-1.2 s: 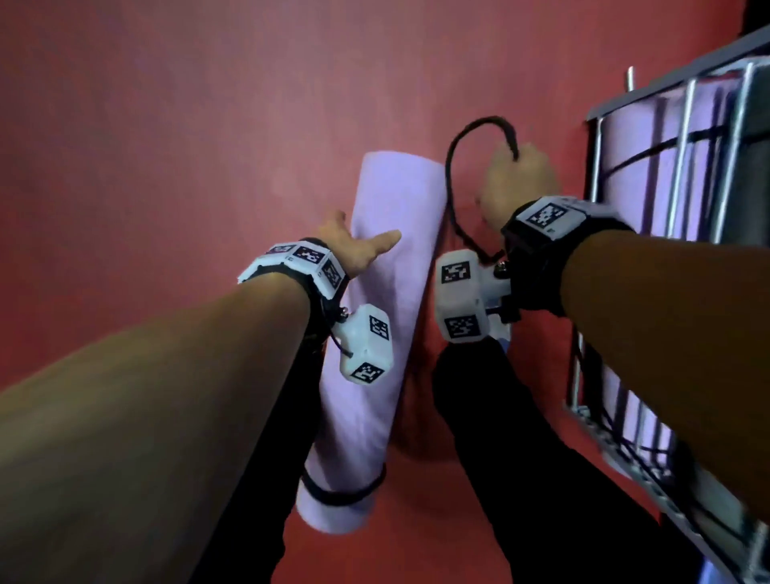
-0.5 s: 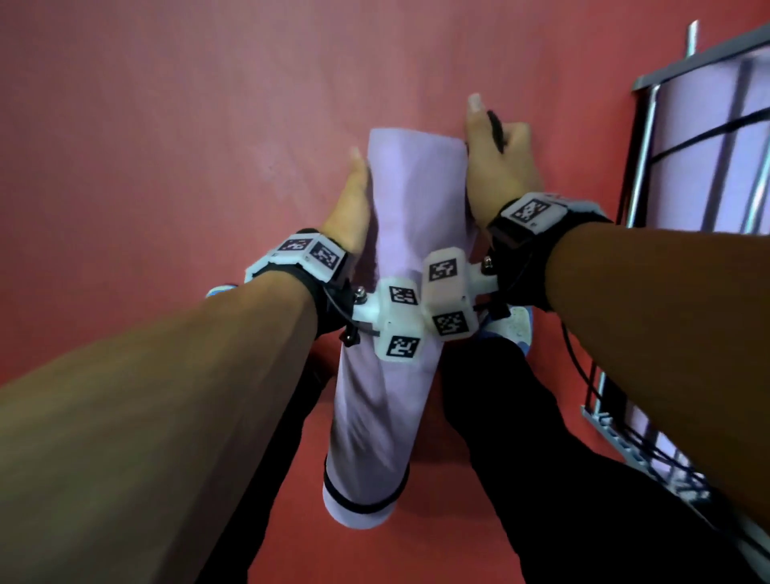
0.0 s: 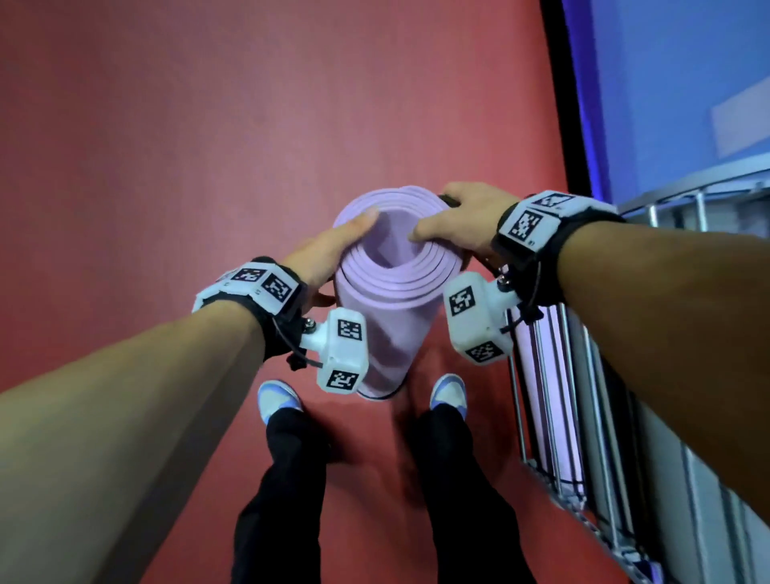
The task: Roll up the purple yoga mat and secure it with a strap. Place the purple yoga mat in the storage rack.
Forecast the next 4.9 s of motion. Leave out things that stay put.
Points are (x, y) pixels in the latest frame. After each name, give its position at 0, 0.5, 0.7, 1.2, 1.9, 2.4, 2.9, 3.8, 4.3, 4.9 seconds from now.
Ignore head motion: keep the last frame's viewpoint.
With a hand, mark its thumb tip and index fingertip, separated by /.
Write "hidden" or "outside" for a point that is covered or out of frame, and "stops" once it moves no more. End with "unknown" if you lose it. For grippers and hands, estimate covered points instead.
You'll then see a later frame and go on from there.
rolled purple yoga mat: (392, 295) (439, 230) (441, 241) (429, 164) (427, 164) (434, 188) (429, 174) (406, 366) (398, 342) outside
black elastic loop strap: (450, 201) (455, 108) (412, 164) (423, 139) (413, 198) (420, 256) (417, 237) (396, 437) (372, 455) outside
left hand: (392, 213)/(387, 240) (415, 233)/(367, 148) (429, 221)/(372, 103) (399, 136)/(357, 139) (396, 132)/(369, 159) (384, 189)/(390, 232) (363, 181)/(370, 205) (398, 365)/(382, 409) (403, 327)/(379, 359) outside
right hand: (416, 230)/(434, 217) (437, 142)/(434, 121) (434, 164)/(385, 165) (467, 151)/(478, 158) (446, 228)/(469, 233) (473, 274)/(479, 269) (523, 168)/(514, 214) (389, 367)/(403, 398) (385, 378)/(412, 374) outside

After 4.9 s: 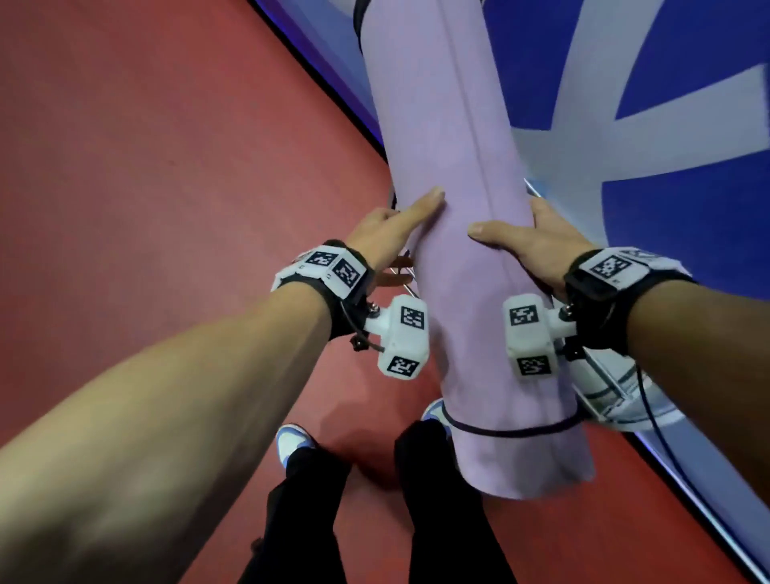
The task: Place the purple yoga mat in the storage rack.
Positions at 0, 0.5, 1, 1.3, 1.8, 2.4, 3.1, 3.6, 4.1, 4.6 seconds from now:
rolled purple yoga mat: (469, 223) (658, 237) (605, 242) (588, 235) (630, 263) (618, 254) (648, 264) (686, 294) (700, 324) (707, 336)
black elastic loop strap: (511, 432) outside outside (759, 402) outside outside (757, 392) (739, 388) (768, 428) outside
left hand: (447, 181)/(426, 216) (638, 188)/(560, 213) (576, 209)/(536, 236) (570, 205)/(491, 192) (577, 184)/(555, 172) (595, 195)/(544, 156) outside outside outside outside
right hand: (467, 229)/(488, 209) (669, 255)/(682, 202) (622, 256)/(637, 214) (605, 264)/(629, 220) (717, 279)/(745, 311) (599, 294)/(666, 239) outside/(753, 401) outside/(763, 392) outside/(756, 458) outside

